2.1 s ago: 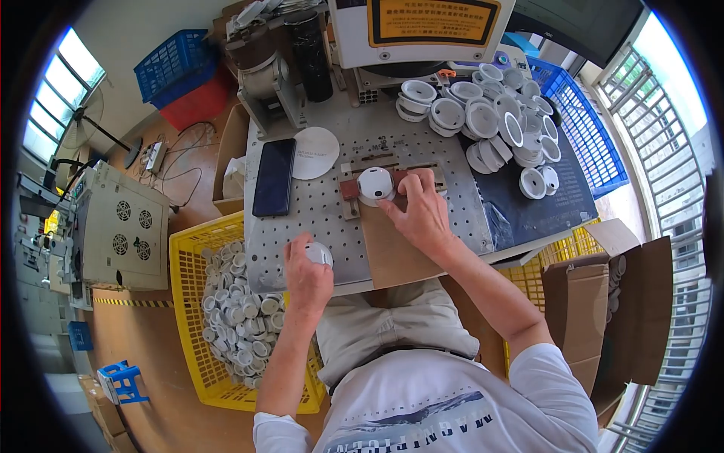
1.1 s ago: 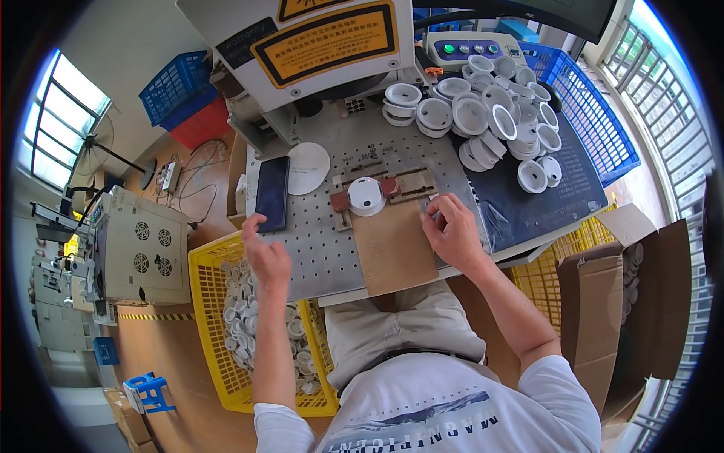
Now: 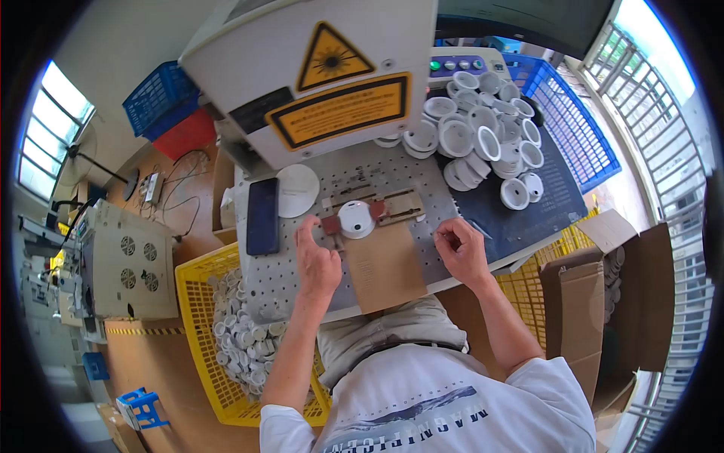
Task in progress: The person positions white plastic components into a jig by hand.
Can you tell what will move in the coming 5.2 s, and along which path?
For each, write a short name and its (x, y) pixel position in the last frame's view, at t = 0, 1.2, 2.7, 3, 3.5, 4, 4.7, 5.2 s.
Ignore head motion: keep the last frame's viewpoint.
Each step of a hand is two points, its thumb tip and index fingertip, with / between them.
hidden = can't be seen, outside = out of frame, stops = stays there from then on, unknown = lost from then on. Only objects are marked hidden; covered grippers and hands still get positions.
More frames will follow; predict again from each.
white round plastic cap: (355, 219) (317, 286) (314, 287) (314, 287) (249, 307) hidden hidden hidden
white round plastic cap: (515, 194) (398, 253) (355, 217) stops
white round plastic cap: (531, 187) (531, 187) (531, 187) (531, 187) (531, 187) (531, 187) (531, 187) (517, 212)
left hand: (325, 252)/(326, 239) (319, 297)/(317, 285) (319, 298)/(316, 288) (318, 298)/(314, 289) (247, 312)/(237, 296) (280, 316)/(268, 289) (492, 278)/(489, 270) (484, 275)/(481, 268)
right hand: (438, 237)/(442, 235) (397, 267)/(405, 240) (360, 236)/(368, 209) (411, 223)/(418, 208) (449, 127)/(461, 108) (458, 181)/(464, 154) (518, 162)/(521, 151) (511, 243)/(518, 207)

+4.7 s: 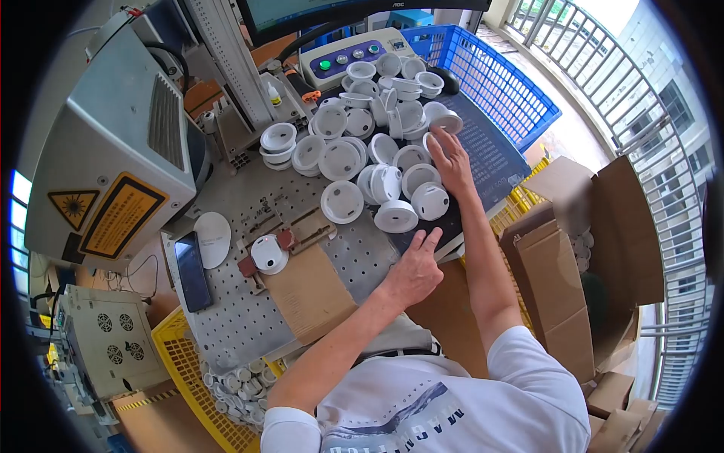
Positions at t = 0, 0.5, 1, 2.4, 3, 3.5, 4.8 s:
white round plastic cap: (269, 254) (269, 254) (269, 254) (249, 325) (249, 325) (218, 361) hidden
white round plastic cap: (430, 200) (426, 206) (431, 223) (256, 274) (254, 261) (259, 259) (289, 299)
white round plastic cap: (342, 202) (342, 202) (342, 202) (342, 202) (342, 202) (336, 201) (318, 273)
left hand: (429, 276)/(424, 267) (420, 275)/(415, 268) (323, 327)/(318, 299) (257, 333)/(250, 324) (257, 334)/(249, 324) (220, 368)/(207, 351) (297, 310)/(295, 306)
right hand: (426, 143)/(430, 129) (438, 235)/(433, 196) (436, 238)/(444, 200) (273, 286)/(270, 262) (270, 274)/(269, 244) (309, 236)/(314, 214) (323, 298)/(311, 259)

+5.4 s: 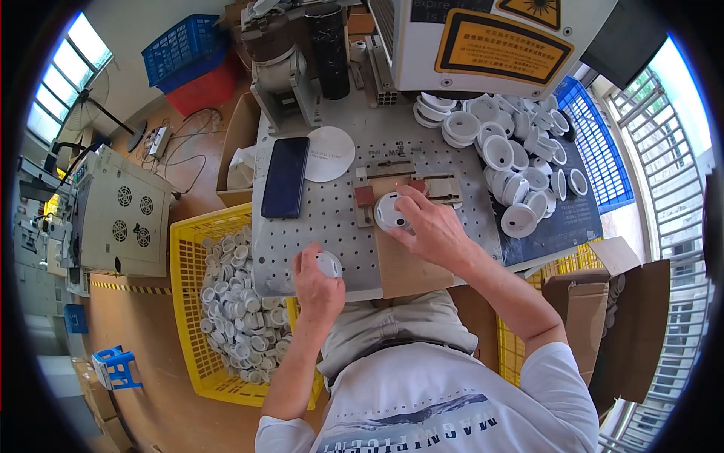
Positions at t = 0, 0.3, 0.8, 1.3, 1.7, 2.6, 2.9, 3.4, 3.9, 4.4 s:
white round plastic cap: (327, 265) (327, 266) (329, 267) (330, 268) (211, 313) hidden hidden hidden hidden hidden
white round plastic cap: (393, 212) (389, 201) (390, 194) (393, 194) (395, 195) (399, 188) (410, 238) (335, 261) stops
white round plastic cap: (518, 221) (518, 221) (518, 221) (518, 221) (517, 221) (480, 238) (473, 238) (418, 237) (392, 211) (390, 204)
left hand: (331, 277)/(330, 267) (332, 279)/(330, 267) (327, 278)/(327, 261) (327, 277)/(330, 261) (204, 313)/(196, 300) (407, 208)/(403, 204) (403, 253)/(401, 249) (335, 273)/(335, 263) stops
right hand: (395, 232)/(405, 207) (389, 221)/(400, 200) (390, 215)/(404, 189) (396, 213)/(417, 187) (510, 223)/(536, 204) (477, 264)/(490, 243) (475, 256)/(489, 219) (431, 267)/(427, 224) (390, 233)/(399, 205) (392, 225)/(396, 201)

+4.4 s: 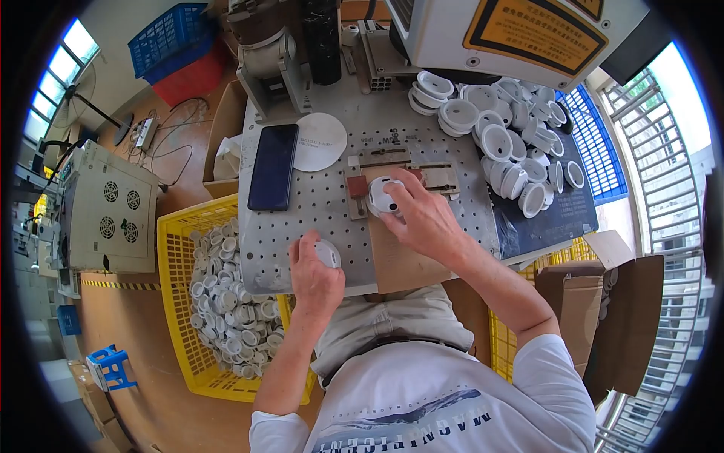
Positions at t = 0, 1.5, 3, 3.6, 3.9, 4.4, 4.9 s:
white round plastic cap: (327, 255) (209, 305) hidden hidden hidden hidden hidden
white round plastic cap: (385, 195) (390, 184) (315, 250) stops
white round plastic cap: (532, 199) (532, 184) (422, 230) (394, 221) (387, 202) (382, 186) (385, 183)
left hand: (328, 268)/(328, 255) (204, 313)/(196, 296) (313, 263)/(313, 250) (320, 261)/(315, 256) (320, 262)/(316, 256) (320, 262)/(317, 254) (315, 263)/(313, 249)
right hand: (388, 217)/(392, 192) (503, 191)/(522, 171) (436, 251)/(439, 204) (400, 243)/(394, 204) (389, 222)/(387, 185) (384, 208)/(384, 174) (395, 205)/(417, 172)

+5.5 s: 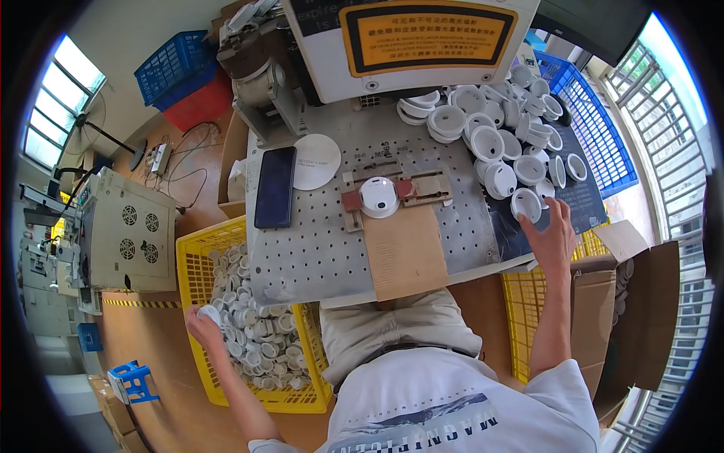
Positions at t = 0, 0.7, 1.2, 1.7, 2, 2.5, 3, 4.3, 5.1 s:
white round plastic cap: (378, 197) (384, 192) (304, 258) (299, 259) (300, 259) (300, 259) (299, 259) hidden hidden
white round plastic cap: (526, 205) (533, 204) (407, 227) (397, 230) (378, 211) (378, 209) (375, 195) (381, 188) (312, 265)
white round plastic cap: (500, 179) (500, 179) (500, 179) (500, 179) (500, 179) (500, 179) (500, 179) (505, 176) (400, 232)
left hand: (199, 318)/(194, 307) (394, 214)/(390, 210) (309, 271)/(308, 266) (302, 272)/(300, 268) (300, 273)/(298, 267) (302, 273)/(299, 268) (302, 272)/(300, 268) (388, 209)/(384, 206) (314, 279)/(313, 272)
right hand: (529, 215)/(547, 198) (538, 219)/(544, 216) (429, 216)/(434, 216) (397, 249)/(393, 215) (379, 231)/(374, 202) (375, 225)/(378, 199) (375, 216)/(388, 188) (501, 188)/(521, 164) (407, 257)/(399, 219)

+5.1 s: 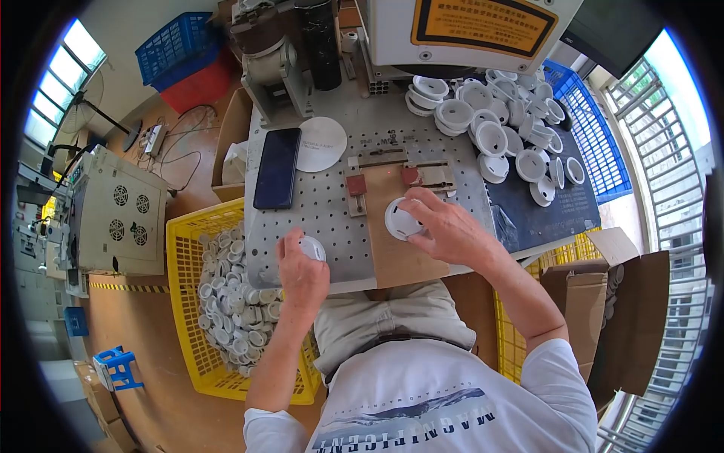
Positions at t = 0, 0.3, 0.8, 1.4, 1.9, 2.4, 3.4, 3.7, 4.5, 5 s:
white round plastic cap: (311, 249) (312, 249) (311, 249) (312, 250) (261, 272) hidden hidden hidden hidden hidden
white round plastic cap: (404, 219) (389, 208) (382, 191) (383, 181) (383, 183) (383, 183) (326, 249) stops
white round plastic cap: (493, 166) (493, 166) (493, 166) (493, 166) (493, 166) (497, 165) (423, 224) (403, 221) (391, 215) (381, 191)
left hand: (313, 263)/(312, 256) (315, 262)/(313, 256) (316, 263)/(313, 253) (316, 262)/(314, 250) (261, 276)/(254, 260) (227, 271)/(220, 256) (326, 263)/(326, 251) stops
right hand: (412, 243)/(406, 205) (393, 228)/(389, 197) (382, 209)/(385, 180) (382, 204)/(394, 175) (449, 182)/(463, 170) (489, 165)/(509, 164) (429, 242)/(428, 205) (412, 243)/(415, 200) (396, 234)/(402, 197) (386, 211)/(390, 181)

